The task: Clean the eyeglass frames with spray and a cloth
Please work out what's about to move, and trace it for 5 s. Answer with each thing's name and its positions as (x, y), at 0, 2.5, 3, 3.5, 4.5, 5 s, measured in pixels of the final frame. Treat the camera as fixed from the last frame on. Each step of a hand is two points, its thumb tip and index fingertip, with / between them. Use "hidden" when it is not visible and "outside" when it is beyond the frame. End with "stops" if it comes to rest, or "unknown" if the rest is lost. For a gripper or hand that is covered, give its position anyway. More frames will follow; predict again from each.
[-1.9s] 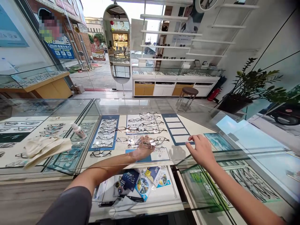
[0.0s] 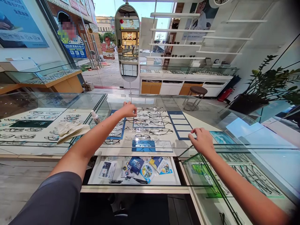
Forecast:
light wire-frame eyeglasses: hidden (154, 116) (154, 126) (155, 137) (138, 106) (140, 108)

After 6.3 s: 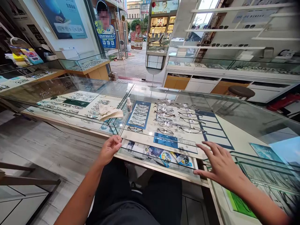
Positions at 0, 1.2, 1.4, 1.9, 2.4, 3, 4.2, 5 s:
thin round eyeglasses with white tag: (189, 130) (189, 130) (189, 130) (189, 130) (189, 130) (195, 128) (161, 90) (164, 90)
white drawer with leaflets: (158, 157) (154, 149) stops
left hand: (121, 143)/(117, 146) (141, 126)/(138, 128) (160, 124)/(159, 122) (164, 117)/(162, 118) (162, 111)/(161, 112) (195, 128)/(193, 127) (162, 88)/(160, 90) (164, 91)/(161, 93)
right hand: (194, 168)/(197, 145) (199, 146)/(210, 139) (201, 146)/(210, 139) (205, 145)/(210, 141) (206, 145)/(210, 141) (205, 145)/(209, 142) (162, 88)/(162, 93) (176, 87)/(175, 87)

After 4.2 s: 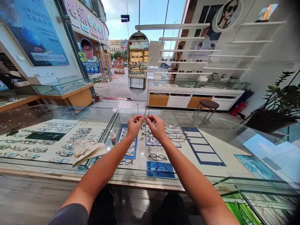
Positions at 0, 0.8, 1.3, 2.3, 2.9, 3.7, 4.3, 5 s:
thin round eyeglasses with white tag: (145, 117) (149, 117) (151, 117) (143, 115) (147, 116) (153, 113) stops
small white spray bottle: (113, 137) (113, 137) (113, 137) (113, 137) (113, 137) (113, 137) (126, 126) (130, 122)
left hand: (146, 116)/(145, 117) (148, 119)/(146, 120) (150, 120)/(148, 121) (144, 115)/(142, 116) (149, 118)/(147, 118) (108, 134)/(107, 134) (129, 123)/(126, 123) (133, 125)/(129, 123)
right hand: (146, 117)/(147, 121) (160, 114)/(158, 113) (154, 117)/(162, 108) (158, 125)/(156, 114) (145, 124)/(146, 117) (149, 120)/(150, 114) stops

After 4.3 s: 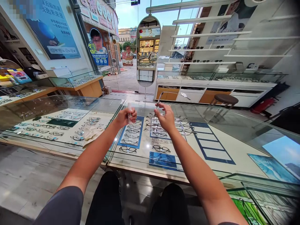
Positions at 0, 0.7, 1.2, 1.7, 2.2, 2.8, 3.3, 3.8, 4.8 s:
thin round eyeglasses with white tag: (158, 103) (157, 103) (157, 104) (156, 105) (150, 110) (146, 112) (146, 112) (151, 109) (155, 107)
small white spray bottle: (130, 116) (134, 112) (136, 112) (138, 109) (137, 110) (139, 109) (138, 109) (142, 112) (131, 109)
left hand: (133, 113)/(131, 113) (137, 115)/(134, 113) (142, 117)/(138, 115) (145, 112)/(142, 111) (136, 101)/(142, 111) (141, 105)/(141, 112) (142, 105)/(141, 111) (146, 110)/(143, 115) unknown
right hand: (155, 110)/(156, 105) (153, 111)/(155, 106) (153, 111)/(154, 106) (152, 111)/(153, 107) (148, 115)/(147, 112) (145, 119)/(143, 117) (145, 119)/(142, 117) (150, 113)/(148, 111) (153, 110)/(150, 109)

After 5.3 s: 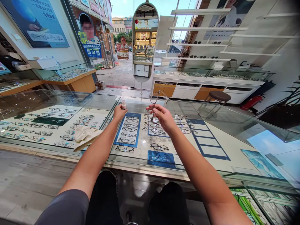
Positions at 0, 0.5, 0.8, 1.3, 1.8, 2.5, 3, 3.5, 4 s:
thin round eyeglasses with white tag: (155, 104) (155, 105) (155, 104) (156, 102) (155, 104) (163, 98) (159, 102) stops
beige cleaning cloth: (86, 136) (86, 136) (86, 136) (91, 139) (92, 138) (148, 135) (145, 134) stops
left hand: (127, 110)/(126, 108) (121, 101)/(122, 106) (110, 98)/(114, 102) (90, 123)/(89, 123) (91, 120)/(90, 120) (151, 107)/(146, 106) (147, 111)/(146, 111) (149, 110)/(145, 109) (148, 107)/(144, 109)
right hand: (153, 108)/(149, 106) (153, 108)/(150, 106) (152, 109)/(150, 106) (153, 108)/(150, 106) (152, 109)/(149, 106) (160, 103)/(156, 101) (159, 106)/(153, 105) stops

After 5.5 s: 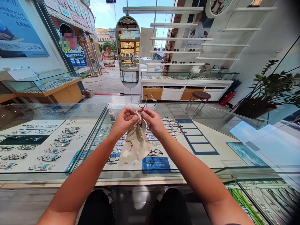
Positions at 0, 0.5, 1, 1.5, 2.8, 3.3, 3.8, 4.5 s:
thin round eyeglasses with white tag: (142, 108) (140, 108) (137, 105) (136, 105) (138, 106) (139, 106) (142, 108) (139, 109)
beige cleaning cloth: (135, 141) (139, 140) (134, 136) stops
left hand: (141, 117)/(134, 114) (143, 122)/(142, 121) (140, 116)/(137, 117) (140, 116)/(137, 115) (141, 116)/(139, 117) (140, 116)/(140, 118) (145, 122)/(142, 117) (146, 125)/(143, 118)
right hand: (142, 112)/(140, 112) (140, 115)/(136, 113) (139, 114)/(138, 114) (139, 114)/(138, 115) (140, 115)/(141, 118) (141, 115)/(144, 119) (142, 112)/(141, 112) (141, 112)/(140, 114)

